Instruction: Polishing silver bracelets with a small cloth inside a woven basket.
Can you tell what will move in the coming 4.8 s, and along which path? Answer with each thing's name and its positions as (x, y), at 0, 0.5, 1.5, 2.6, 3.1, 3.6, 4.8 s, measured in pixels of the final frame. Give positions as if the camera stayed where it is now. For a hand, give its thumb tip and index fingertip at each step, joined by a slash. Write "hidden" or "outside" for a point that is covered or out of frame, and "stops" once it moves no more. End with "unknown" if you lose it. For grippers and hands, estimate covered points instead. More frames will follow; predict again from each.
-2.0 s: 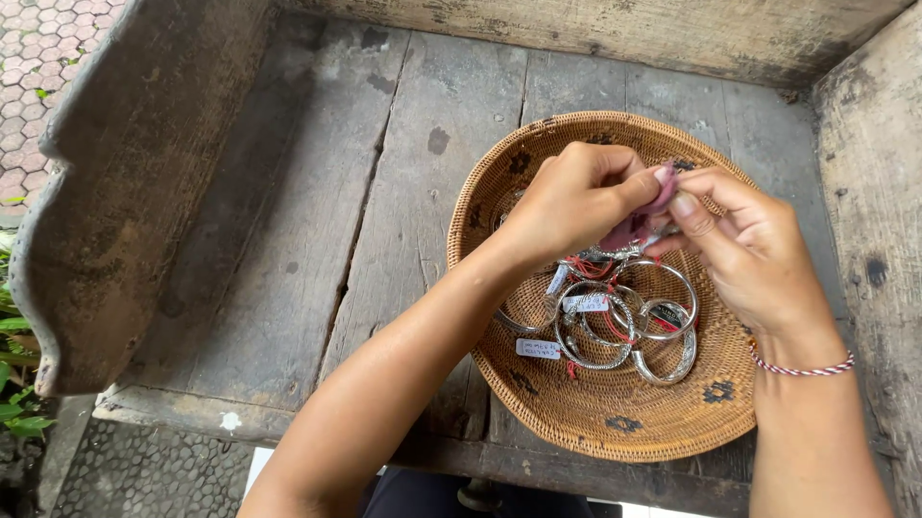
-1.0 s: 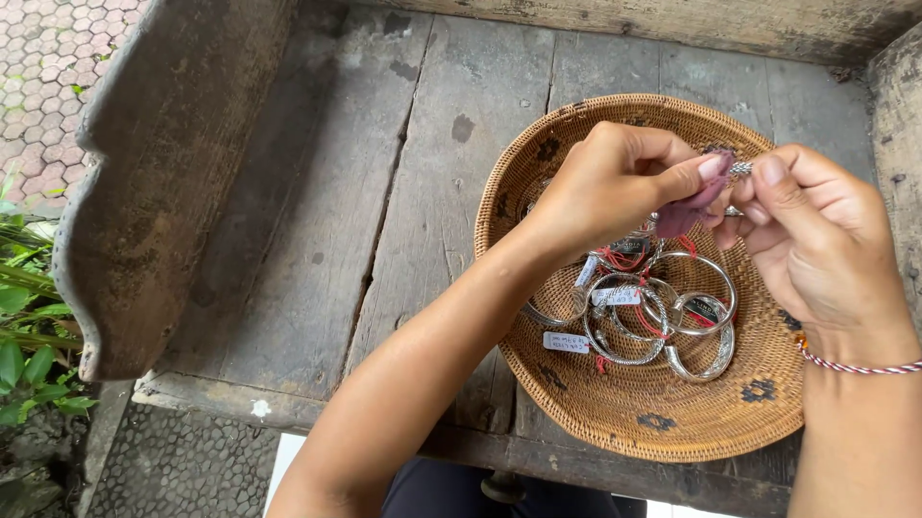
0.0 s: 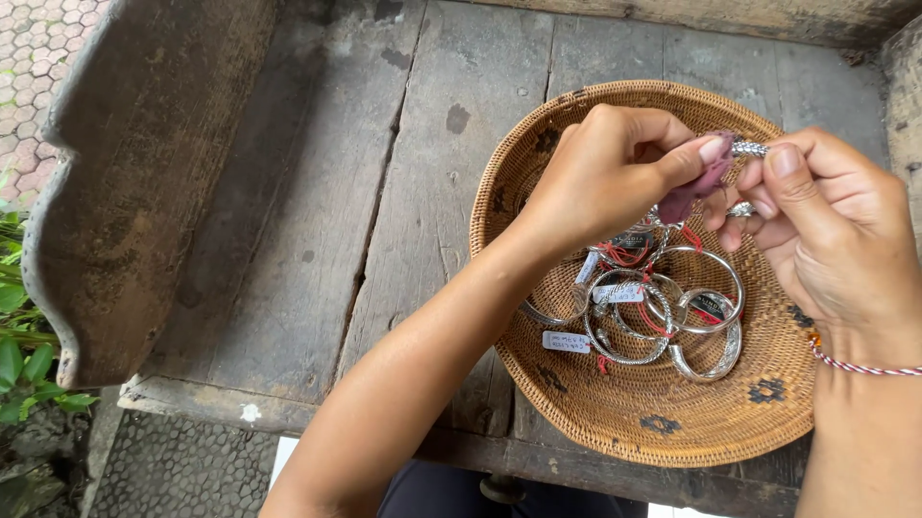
small purple polishing cloth: (697, 181) (694, 179) (684, 191) (686, 193) (690, 176) (698, 186) (687, 162)
braided silver bracelet: (732, 176) (725, 178) (718, 185) (724, 185) (720, 175) (711, 206) (684, 200)
left hand: (726, 143)/(697, 189) (724, 145)/(691, 187) (727, 150)/(663, 182) (727, 163)/(682, 189) (722, 141)/(688, 177) (734, 153)/(680, 180) (693, 130)/(647, 163)
right hand: (773, 155)/(749, 182) (757, 167)/(732, 173) (747, 164)/(730, 195) (753, 170)/(731, 183) (757, 163)/(741, 180) (736, 181)/(709, 183) (691, 203)/(682, 195)

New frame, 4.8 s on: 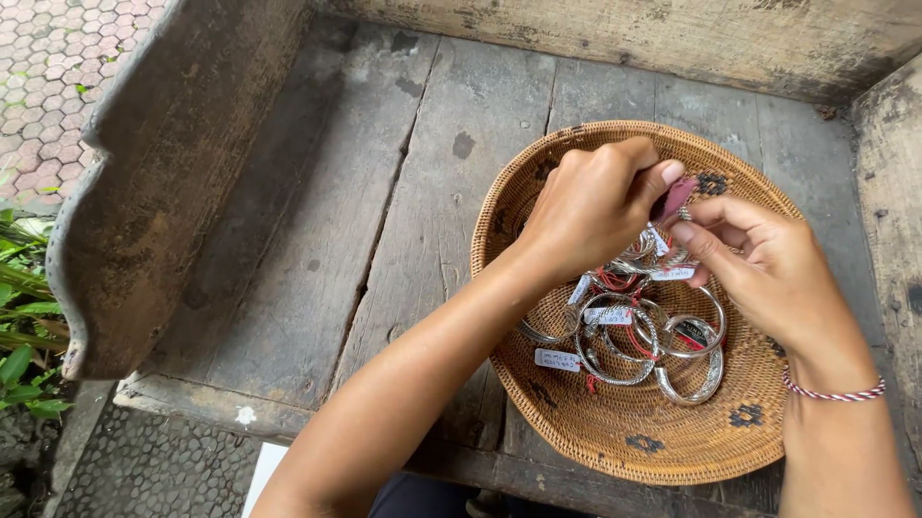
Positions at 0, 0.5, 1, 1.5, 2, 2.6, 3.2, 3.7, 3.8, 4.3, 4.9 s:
small purple polishing cloth: (674, 197) (661, 182) (670, 197) (671, 220) (674, 233) (691, 201) (717, 186) (694, 163) (684, 150) (712, 194) (676, 202)
braided silver bracelet: (671, 233) (678, 220) (673, 235) (666, 254) (669, 258) (667, 252) (696, 232) (692, 219) (697, 213) stops
left hand: (680, 169)/(638, 196) (665, 145)/(655, 194) (675, 164)/(633, 189) (685, 199)/(637, 207) (687, 206)/(639, 225) (695, 196)/(651, 235) (686, 195)/(698, 174) (670, 169)/(673, 179) (665, 155)/(661, 161) (699, 218)/(728, 171) (673, 198)/(677, 176)
right hand: (677, 235)/(669, 228) (698, 217)/(685, 219) (680, 233)/(672, 217) (673, 241)/(669, 232) (678, 244)/(671, 236) (670, 246)/(657, 231) (697, 217)/(689, 200) (702, 216)/(705, 216) (713, 207)/(713, 209) (696, 220)/(699, 224) (720, 208)/(714, 206)

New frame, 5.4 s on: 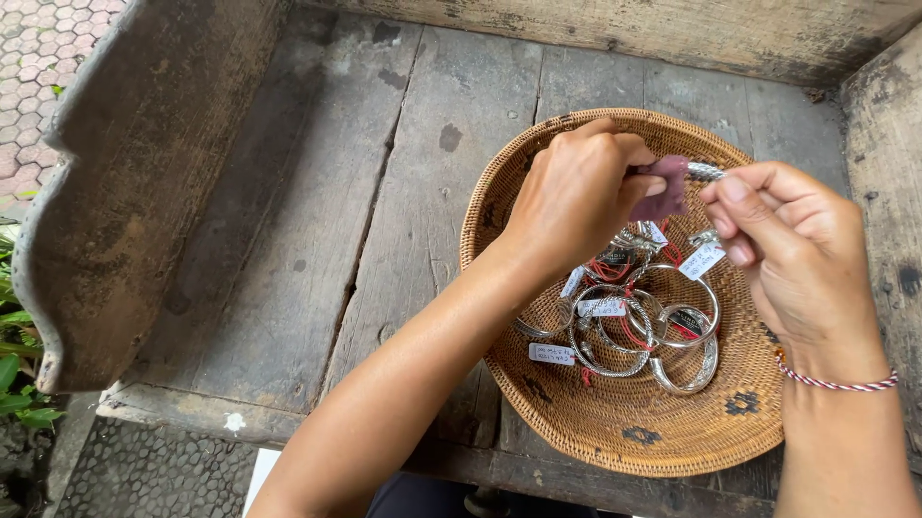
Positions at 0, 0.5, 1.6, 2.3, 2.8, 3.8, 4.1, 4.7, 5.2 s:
small purple polishing cloth: (660, 187) (659, 186) (669, 183) (691, 188) (686, 170) (652, 187) (689, 185) (644, 173) (674, 162)
braided silver bracelet: (697, 196) (697, 192) (695, 202) (690, 215) (691, 203) (694, 190) (690, 219) (698, 177) (701, 192)
left hand: (645, 180)/(633, 180) (653, 177)/(641, 177) (664, 185)/(631, 186) (668, 183)/(657, 186) (645, 169)/(649, 172) (646, 196)/(606, 205) (665, 189)/(660, 183) (644, 182)/(613, 189) (677, 172)/(642, 183)
right hand: (720, 187)/(713, 194) (724, 184)/(720, 194) (714, 192)/(702, 203) (703, 200)/(694, 216) (709, 192)/(686, 197) (736, 175)/(720, 195) (709, 197)/(685, 211) (754, 164)/(737, 187) (729, 179)/(714, 194)

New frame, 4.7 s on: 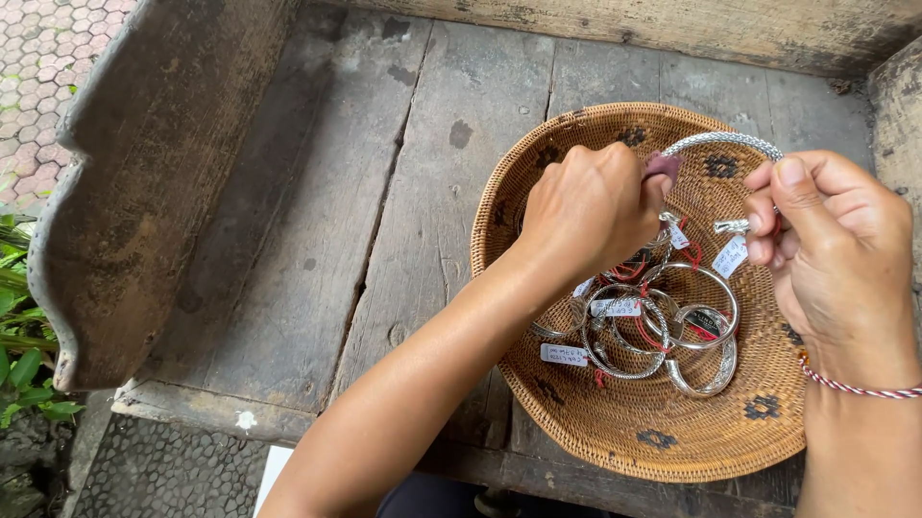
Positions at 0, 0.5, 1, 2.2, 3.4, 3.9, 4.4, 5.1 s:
small purple polishing cloth: (660, 168) (692, 158) (719, 170) (697, 184) (728, 173) (716, 215) (701, 225) (689, 241)
braided silver bracelet: (717, 173) (720, 188) (712, 223) (712, 187) (760, 186) (765, 215) (746, 228) (731, 235)
left hand: (661, 179)/(628, 186) (695, 168)/(658, 179) (687, 201)/(682, 194) (696, 154)/(684, 170) (689, 182)/(721, 182) (718, 226)/(713, 229) (717, 212)/(700, 227) (717, 200)/(688, 235)
right hand: (777, 159)/(758, 183) (751, 174)/(734, 190) (724, 198)/(715, 226) (754, 169)/(734, 182) (825, 140)/(801, 167) (800, 146)/(782, 177) (755, 167)/(750, 189) (748, 173)/(743, 199)

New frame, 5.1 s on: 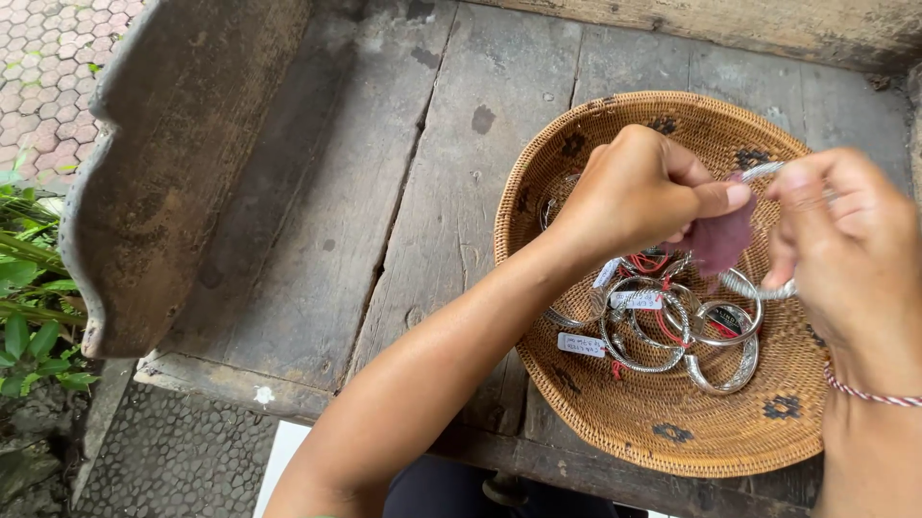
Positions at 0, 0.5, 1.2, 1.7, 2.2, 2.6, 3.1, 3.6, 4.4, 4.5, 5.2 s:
small purple polishing cloth: (719, 233) (725, 227) (708, 229) (707, 244) (719, 233) (722, 232) (722, 227) (740, 208) (735, 220) (732, 223) (740, 209)
braided silver bracelet: (761, 230) (759, 232) (749, 249) (771, 227) (772, 222) (775, 222) (771, 223) (749, 235) (782, 219) (779, 216) (789, 198)
left hand: (751, 191)/(718, 227) (758, 184)/(715, 228) (746, 197)/(689, 237) (745, 223)/(712, 247) (748, 221)/(711, 243) (754, 218)/(705, 241) (755, 205)/(705, 237) (748, 193)/(712, 216) (757, 218)/(709, 239) (754, 212)/(704, 235) (755, 210)/(720, 239)
right hand: (783, 166)/(775, 193) (774, 171)/(767, 197) (762, 178)/(756, 202) (808, 162)/(801, 188) (807, 155)/(796, 184) (802, 158)/(794, 190) (799, 159)/(790, 188) (768, 174)/(766, 193) (819, 149)/(808, 183) (814, 150)/(803, 182) (867, 143)/(845, 168)

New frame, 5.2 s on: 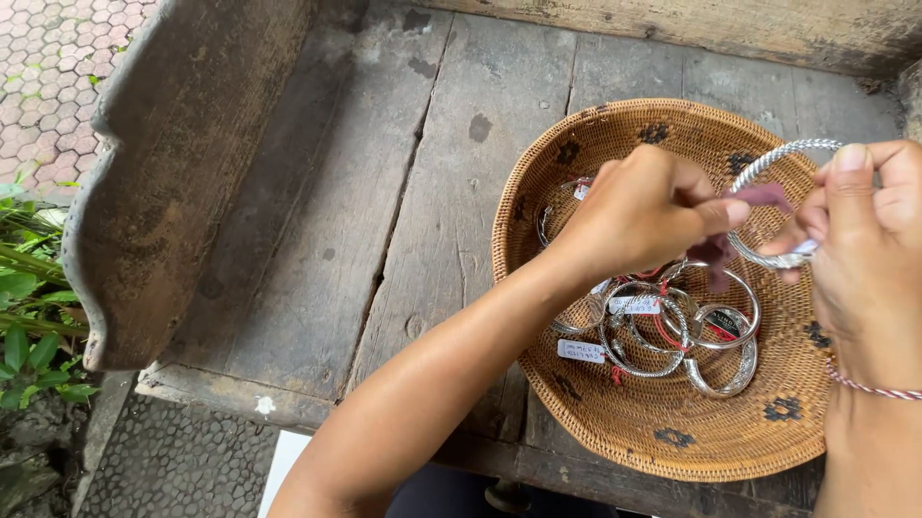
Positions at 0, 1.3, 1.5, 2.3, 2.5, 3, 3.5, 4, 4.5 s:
small purple polishing cloth: (735, 213) (774, 169) (775, 200) (781, 161) (774, 156) (761, 161) (757, 168) (752, 163) (746, 175)
braided silver bracelet: (784, 201) (773, 222) (807, 199) (807, 204) (782, 228) (782, 225) (799, 211) (757, 249) (772, 234)
left hand: (750, 215)/(716, 243) (763, 176)/(714, 178) (772, 221)/(727, 224) (791, 197)/(736, 206) (781, 178)/(727, 196) (779, 186)/(722, 196) (782, 196)/(721, 204) (773, 183)/(714, 196) (767, 195)/(712, 204)
right hand: (858, 146)/(837, 171) (861, 147)/(818, 201) (917, 144)/(855, 187) (920, 138)/(851, 190) (866, 148)/(825, 208) (860, 145)/(821, 202) (877, 144)/(832, 193) (803, 164)/(788, 226) (829, 156)/(805, 217)

